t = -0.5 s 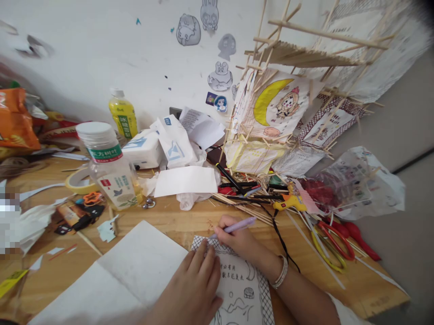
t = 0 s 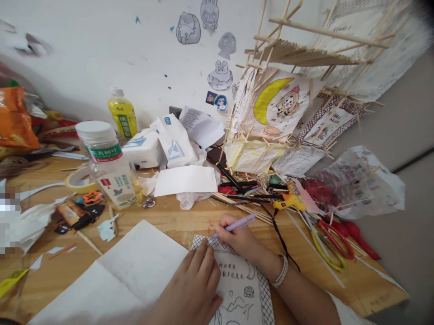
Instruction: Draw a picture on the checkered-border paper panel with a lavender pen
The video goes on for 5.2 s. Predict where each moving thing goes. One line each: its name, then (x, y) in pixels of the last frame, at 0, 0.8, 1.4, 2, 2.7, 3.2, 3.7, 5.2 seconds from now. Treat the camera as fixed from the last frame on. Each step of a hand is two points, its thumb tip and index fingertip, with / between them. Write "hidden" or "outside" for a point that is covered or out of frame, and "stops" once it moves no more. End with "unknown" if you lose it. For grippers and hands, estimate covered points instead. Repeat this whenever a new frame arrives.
lavender pen: (237, 224) (239, 223) (240, 220) (241, 225) (246, 235) (239, 243) (241, 243) (242, 239)
left hand: (223, 294)/(217, 267) (224, 294)/(217, 266) (223, 295)/(217, 265) (221, 291)/(217, 259) (215, 303)/(227, 269) (220, 295)/(229, 269) (223, 298)/(229, 270) (224, 302)/(229, 270)
right hand: (214, 227)/(222, 237) (216, 228)/(225, 237) (221, 224)/(228, 234) (221, 229)/(230, 238) (219, 232)/(228, 245) (212, 238)/(224, 252) (215, 237)/(225, 251) (218, 235)/(227, 250)

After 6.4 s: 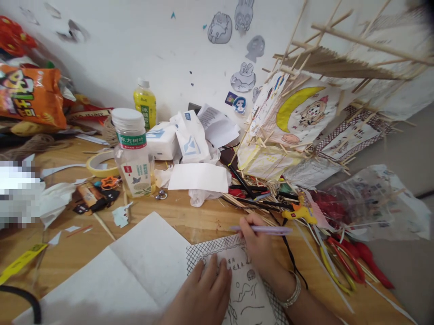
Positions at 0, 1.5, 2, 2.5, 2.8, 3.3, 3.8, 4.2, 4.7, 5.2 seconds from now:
lavender pen: (263, 229) (258, 220) (260, 224) (254, 227) (255, 227) (256, 225) (255, 229) (255, 227) stops
checkered-border paper panel: (233, 287) (226, 279) (217, 277) (216, 278) (216, 279) (212, 278) stops
left hand: (223, 304)/(231, 275) (219, 301)/(228, 256) (213, 294)/(224, 261) (211, 291)/(226, 256) (213, 292)/(226, 256) (220, 291)/(225, 258) (226, 294)/(224, 259) (227, 293)/(225, 259) (222, 292)/(228, 257) (222, 293)/(226, 257)
right hand: (240, 217)/(244, 234) (240, 217)/(241, 228) (236, 226)/(244, 234) stops

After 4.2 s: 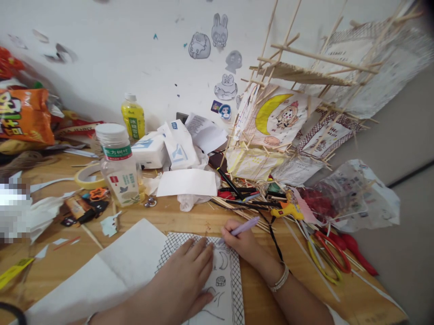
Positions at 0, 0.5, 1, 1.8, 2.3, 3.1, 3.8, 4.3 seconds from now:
lavender pen: (243, 227) (243, 227) (243, 226) (243, 225) (244, 224) (243, 225) (242, 224) (259, 214)
left hand: (216, 294)/(215, 261) (212, 293)/(217, 260) (211, 294)/(216, 259) (216, 295)/(217, 258) (216, 295)/(216, 259) (216, 296)/(216, 260) (217, 296)/(217, 261) (201, 254)/(207, 239)
right hand: (222, 231)/(230, 240) (221, 228)/(229, 240) (221, 228)/(229, 238) (224, 229)/(232, 238) (227, 227)/(233, 237) (225, 227)/(232, 236) (226, 229)/(233, 237) (241, 209)/(244, 221)

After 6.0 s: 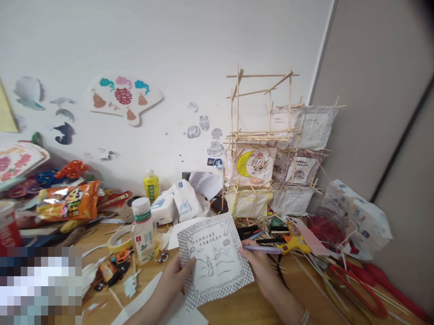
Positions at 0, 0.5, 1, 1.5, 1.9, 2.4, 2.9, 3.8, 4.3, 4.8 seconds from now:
lavender pen: (260, 248) (263, 251) (265, 253) (266, 255) (264, 252) (251, 259) (243, 264) (286, 267) (286, 257) (249, 229)
checkered-border paper panel: (214, 258) (214, 259) (221, 274) (222, 276) (219, 270) (204, 255) (204, 244) (236, 261) (246, 271) (179, 219)
small blank creased white paper: (178, 233) (178, 233) (178, 233) (178, 233) (178, 233) (178, 233) (178, 233) (178, 233) (196, 230) (171, 216)
right hand: (238, 249)/(240, 249) (239, 248)/(240, 251) (237, 252)/(237, 239) (239, 255)/(238, 241) (239, 251)/(238, 242) (229, 256)/(232, 250) (227, 260)/(228, 239) (264, 242)/(262, 245) (254, 234)/(253, 237) (216, 210)/(211, 226)

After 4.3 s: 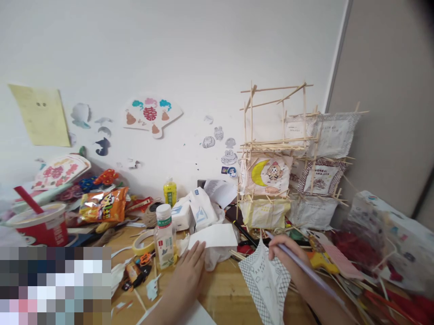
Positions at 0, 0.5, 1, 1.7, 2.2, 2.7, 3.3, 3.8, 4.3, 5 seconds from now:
lavender pen: (309, 273) (270, 237) (247, 217) (240, 261) (251, 282) (254, 293) (275, 271) (276, 271) (280, 269) (292, 277)
checkered-border paper panel: (267, 282) (231, 224) (199, 269) (210, 254) stops
small blank creased white paper: (213, 237) (191, 221) (177, 215) (181, 244) (221, 303) (221, 289) (223, 261) (227, 272) (227, 271) (270, 314)
left hand: (198, 266)/(210, 251) (177, 234)/(179, 225) (164, 234)/(166, 223) (173, 247)/(182, 238) (218, 318)/outside unknown
right hand: (273, 245)/(271, 247) (237, 217)/(233, 233) (223, 215)/(219, 219) (233, 248)/(230, 244) (233, 293)/(235, 283) (228, 276)/(236, 272) (256, 249)/(260, 250) (255, 251)/(260, 249) (257, 251)/(261, 251) (278, 271)/(279, 271)

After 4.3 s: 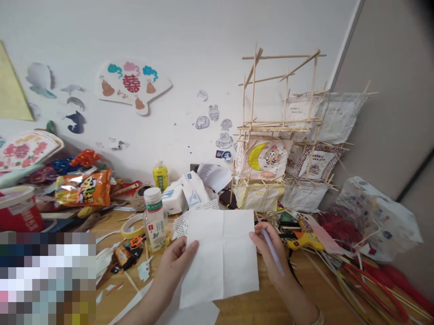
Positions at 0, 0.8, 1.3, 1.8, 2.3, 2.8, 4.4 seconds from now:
lavender pen: (273, 250) (282, 256) (281, 261) (286, 281) (276, 277) (292, 275) (294, 265)
small blank creased white paper: (221, 255) (266, 291) (269, 294) (263, 305) (259, 301) (267, 299) (260, 285)
right hand: (251, 235)/(255, 234) (269, 251)/(270, 251) (269, 258)/(269, 256) (271, 274)/(270, 273) (263, 269)/(263, 262) (270, 266)/(272, 261) (272, 247)/(266, 245)

